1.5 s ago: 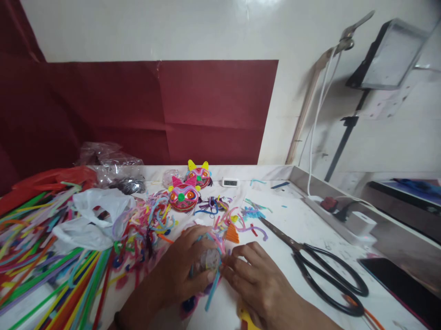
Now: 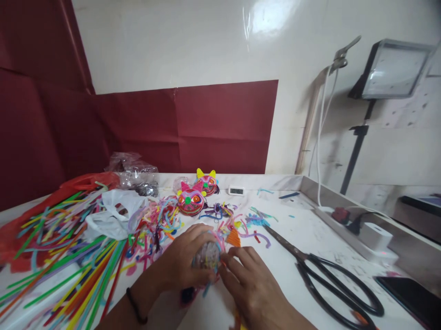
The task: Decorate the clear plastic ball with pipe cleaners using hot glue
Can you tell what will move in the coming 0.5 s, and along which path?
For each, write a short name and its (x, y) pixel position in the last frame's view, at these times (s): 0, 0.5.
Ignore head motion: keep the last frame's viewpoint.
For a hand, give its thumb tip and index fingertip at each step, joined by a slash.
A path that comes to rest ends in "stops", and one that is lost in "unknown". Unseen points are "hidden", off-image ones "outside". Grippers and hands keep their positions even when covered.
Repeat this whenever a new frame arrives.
left hand: (220, 283)/(219, 246) (215, 275)/(219, 246)

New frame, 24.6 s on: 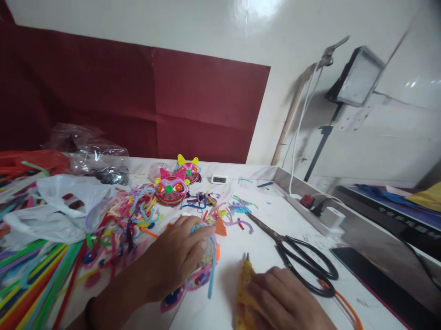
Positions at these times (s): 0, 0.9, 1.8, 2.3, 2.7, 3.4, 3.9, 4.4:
light blue pipe cleaner: (214, 262) (213, 261) (213, 259) (212, 260) (214, 256) (214, 249) stops
yellow hot glue gun: (245, 298) hidden hidden hidden hidden (243, 324) stops
left hand: (203, 241)/(217, 231) (205, 243)/(216, 239) (205, 245)/(217, 237) (204, 244)/(216, 236) (206, 248)/(217, 240) (196, 260)/(217, 235) (197, 257)/(215, 234) (197, 264)/(215, 231)
right hand: (250, 301)/(245, 292) (220, 274)/(213, 285) (218, 272)/(211, 278) (219, 273)/(212, 278) (219, 266)/(214, 277) (216, 255)/(210, 268) (214, 255)/(210, 267) (215, 256)/(213, 271)

